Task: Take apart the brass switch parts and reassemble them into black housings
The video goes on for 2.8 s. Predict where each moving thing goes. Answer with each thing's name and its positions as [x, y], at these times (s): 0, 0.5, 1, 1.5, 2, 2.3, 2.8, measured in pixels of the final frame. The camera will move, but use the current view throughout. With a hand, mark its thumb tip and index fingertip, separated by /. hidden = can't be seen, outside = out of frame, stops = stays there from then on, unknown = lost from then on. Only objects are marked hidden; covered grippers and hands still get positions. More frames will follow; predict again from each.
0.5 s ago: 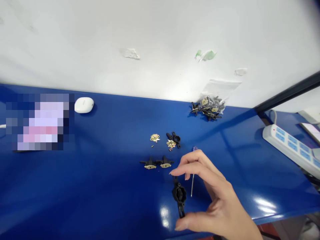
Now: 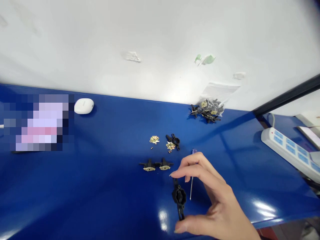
black plastic switch housing: [179, 196] [175, 194] [172, 193] [166, 188] [153, 177] [150, 171] [145, 167]
right hand: [170, 231]/[173, 180] [169, 222]/[171, 179] [166, 218]/[166, 176] [161, 220]/[159, 172] [147, 207]/[148, 161] [143, 190]/[144, 156] [159, 169]/[153, 147]

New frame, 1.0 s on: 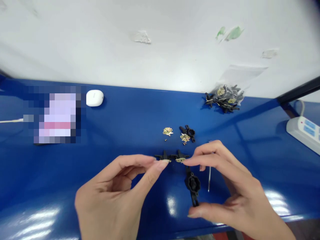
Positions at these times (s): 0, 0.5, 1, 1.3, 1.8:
black plastic switch housing: [193, 184] [188, 179] [175, 169] [171, 162] [162, 158]
left hand: [162, 161]/[154, 164] [162, 158]/[156, 162] [155, 155]/[156, 156] [161, 159]/[159, 152] [171, 162]/[159, 143]
right hand: [187, 208]/[187, 167] [184, 211]/[180, 163] [171, 198]/[168, 152] [165, 181]/[164, 147] [178, 160]/[171, 137]

